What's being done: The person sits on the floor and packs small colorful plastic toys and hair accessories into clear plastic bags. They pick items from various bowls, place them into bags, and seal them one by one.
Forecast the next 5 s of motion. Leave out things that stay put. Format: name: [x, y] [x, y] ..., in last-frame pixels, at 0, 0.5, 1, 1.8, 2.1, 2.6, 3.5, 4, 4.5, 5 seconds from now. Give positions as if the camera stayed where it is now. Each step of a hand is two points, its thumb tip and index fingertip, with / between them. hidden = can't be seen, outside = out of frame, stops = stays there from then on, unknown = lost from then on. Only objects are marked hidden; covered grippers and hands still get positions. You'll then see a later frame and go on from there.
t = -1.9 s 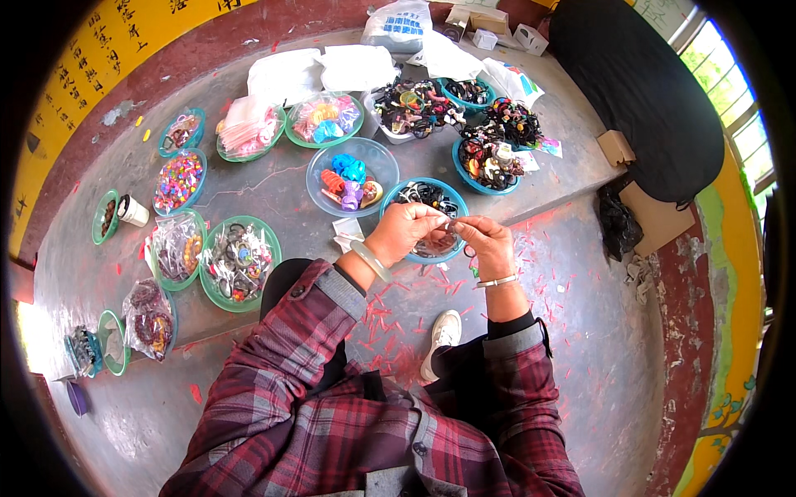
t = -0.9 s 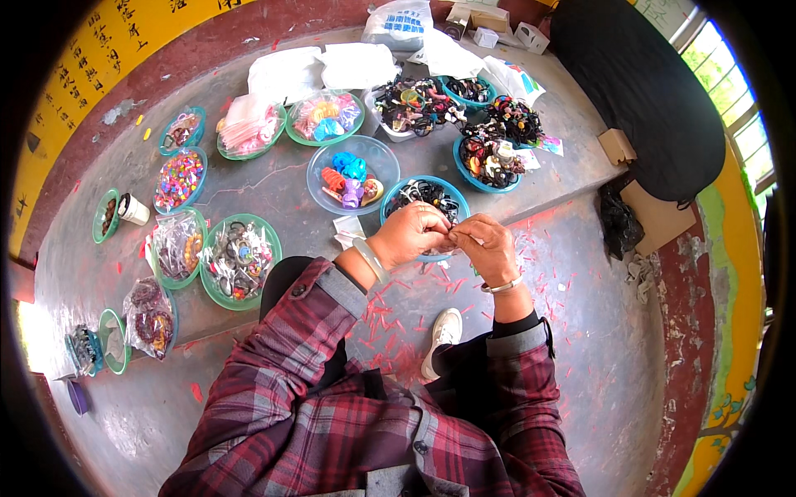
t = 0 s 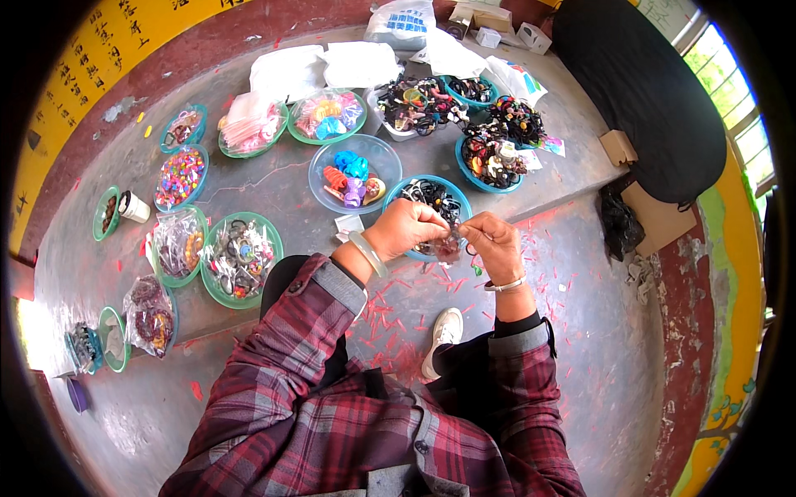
small clear bag with pink hair accessory: [446, 245] [447, 232] [444, 224] [444, 209] [451, 210] [449, 225] [449, 229] [445, 231] [446, 228] [450, 221]
left hand: [444, 232]/[447, 231] [436, 211]/[439, 219] [419, 193]/[427, 201] [426, 195]/[439, 201] [434, 199]/[447, 203] [441, 224]/[446, 210] [448, 218]/[450, 218] [443, 213]/[446, 212] stops
right hand: [464, 232]/[464, 231] [480, 213]/[471, 216] [461, 227]/[456, 232] [463, 220]/[471, 208] [462, 222]/[459, 222] [457, 224]/[454, 224] [459, 222]/[461, 228] [451, 228]/[449, 232] [455, 228]/[455, 226] [456, 228]/[455, 226]

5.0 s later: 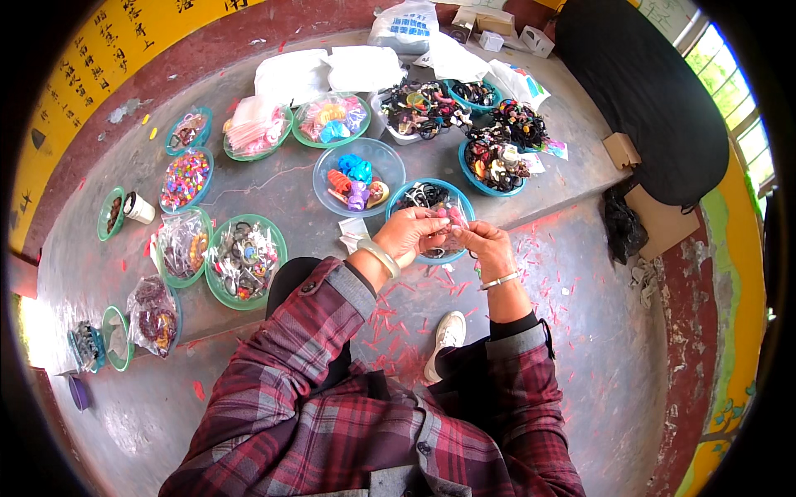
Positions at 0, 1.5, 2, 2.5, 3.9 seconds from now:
small clear bag with pink hair accessory: [453, 224] [448, 233] [416, 252] [240, 272] hidden
left hand: [441, 219]/[447, 215] [440, 222]/[452, 223] [398, 238]/[409, 235] [230, 258]/[236, 255] [382, 223]/[381, 222]
right hand: [458, 231]/[458, 229] [463, 225]/[459, 223] [435, 243]/[427, 240] [445, 239]/[433, 245] [443, 220]/[437, 226]

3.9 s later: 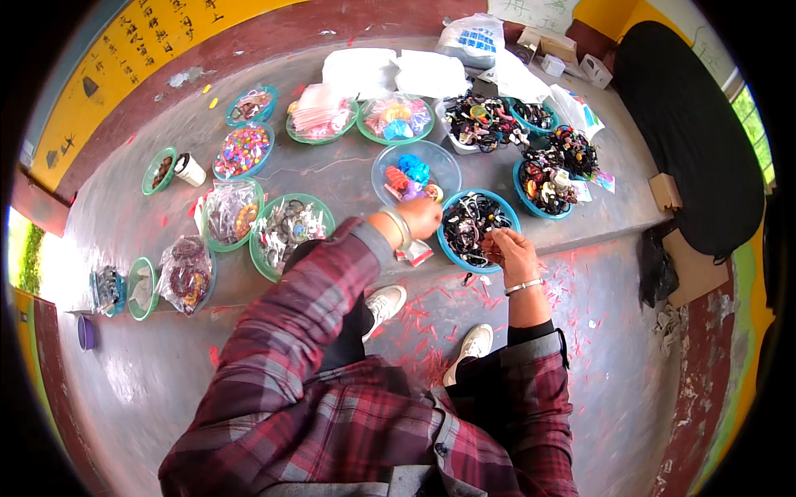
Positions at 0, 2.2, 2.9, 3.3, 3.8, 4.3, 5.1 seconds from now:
stack of clear bags with red strips: [414, 250] [482, 240] [479, 230] [481, 234] [482, 242] [446, 237] [405, 238]
single clear bag with red strip: hidden hidden hidden hidden hidden [548, 229] [492, 234]
left hand: [437, 224]/[437, 223] [480, 234]/[483, 239] [472, 217]/[480, 224] [476, 223]/[481, 231] [479, 232]/[482, 241] [444, 231]/[446, 231] [401, 230]/[398, 224]
right hand: [496, 230]/[490, 235] [503, 234]/[505, 239] [508, 239]/[511, 237] [503, 241]/[505, 236] [519, 234]/[515, 233] [549, 233]/[544, 233] [521, 234]/[518, 235]

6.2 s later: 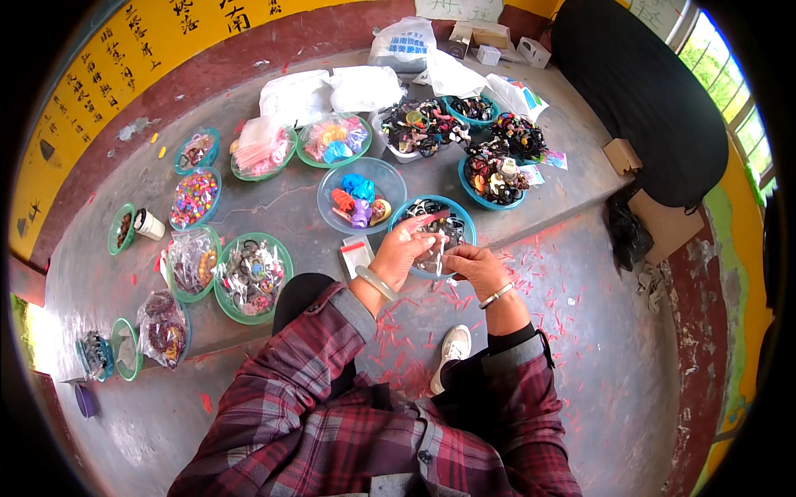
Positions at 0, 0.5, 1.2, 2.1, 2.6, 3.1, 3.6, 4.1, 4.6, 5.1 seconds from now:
single clear bag with red strip: [432, 244] [441, 238] [444, 237] [443, 238] [445, 234] [449, 238] [458, 234] [439, 236] stops
left hand: [433, 236]/[438, 218] [436, 241]/[442, 242] [436, 241]/[445, 243] [436, 243]/[444, 242] [436, 246]/[442, 247] [433, 246]/[427, 248] [450, 258]/[444, 242] [437, 242]/[440, 242] stops
right hand: [449, 254]/[446, 255] [447, 249]/[445, 251] [442, 251]/[442, 248] [455, 241]/[453, 244] [457, 240]/[454, 243] [446, 240]/[443, 246] [463, 238]/[455, 240] [462, 244]/[454, 247] [451, 253]/[449, 252] [448, 254]/[447, 252]

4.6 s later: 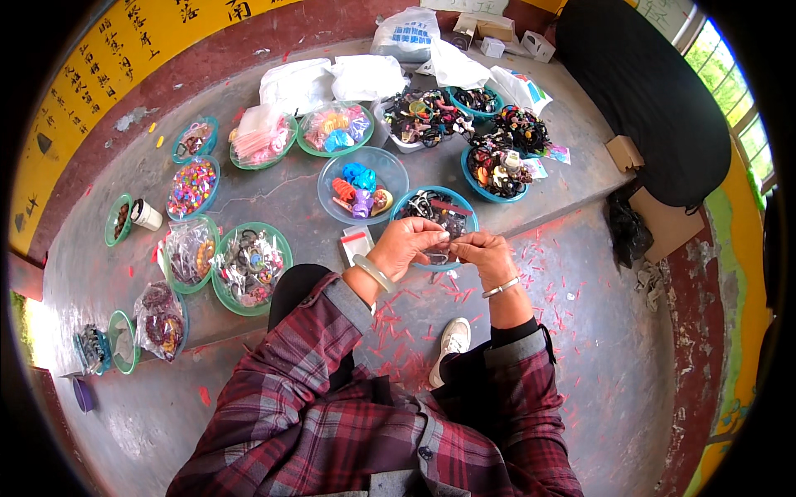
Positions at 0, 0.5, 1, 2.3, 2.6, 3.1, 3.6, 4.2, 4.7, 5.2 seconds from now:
single clear bag with red strip: [446, 229] [448, 229] [445, 223] [407, 189] [410, 190] [413, 194] [425, 202] [439, 217] [441, 225] [439, 226]
beige elastic hair tie: hidden hidden hidden hidden [457, 225] [464, 198] [484, 195] [468, 238] [454, 243] [445, 243]
left hand: [440, 233]/[443, 233] [438, 232]/[443, 231] [432, 225]/[439, 223] [397, 189]/[401, 188] [401, 188]/[405, 188] [407, 191]/[411, 193] [420, 199]/[423, 200] [427, 207]/[430, 208] [435, 219]/[437, 218] [438, 212]/[444, 213]
right hand: [455, 245]/[453, 245] [452, 247]/[450, 244] [451, 236]/[448, 234] [433, 233]/[436, 232] [452, 223]/[454, 226] [480, 194]/[474, 195] [483, 210]/[481, 203] [464, 228]/[456, 217] [455, 232]/[450, 216] [449, 233]/[442, 222]

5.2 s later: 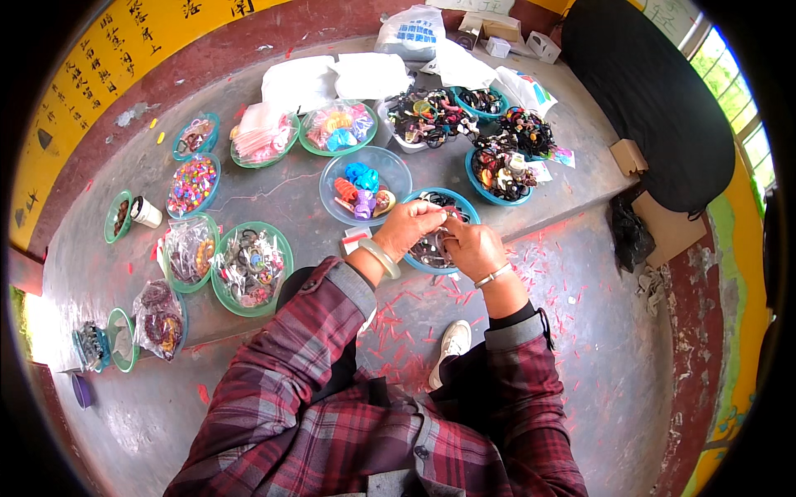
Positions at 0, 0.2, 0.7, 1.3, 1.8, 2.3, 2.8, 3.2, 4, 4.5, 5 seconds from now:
beige elastic hair tie: [448, 247] [445, 247] [470, 205] [445, 206] [450, 209] [453, 215] [450, 230] [448, 231] [447, 216] [448, 218] [442, 223]
left hand: [441, 216]/[446, 217] [437, 217]/[441, 221] [435, 223]/[434, 229] [445, 225]/[449, 231] [441, 214]/[446, 222] [438, 212]/[449, 219] [442, 217]/[453, 224] [440, 215]/[451, 224] [435, 203]/[450, 201] stops
right hand: [451, 237]/[445, 226] [446, 238]/[441, 231] [471, 218]/[470, 206] [453, 223]/[452, 214] [460, 224]/[455, 217] [465, 230]/[460, 219] [466, 238]/[453, 223] [465, 242]/[449, 226] [472, 208]/[467, 201] [479, 203]/[471, 200] [457, 218]/[456, 210]

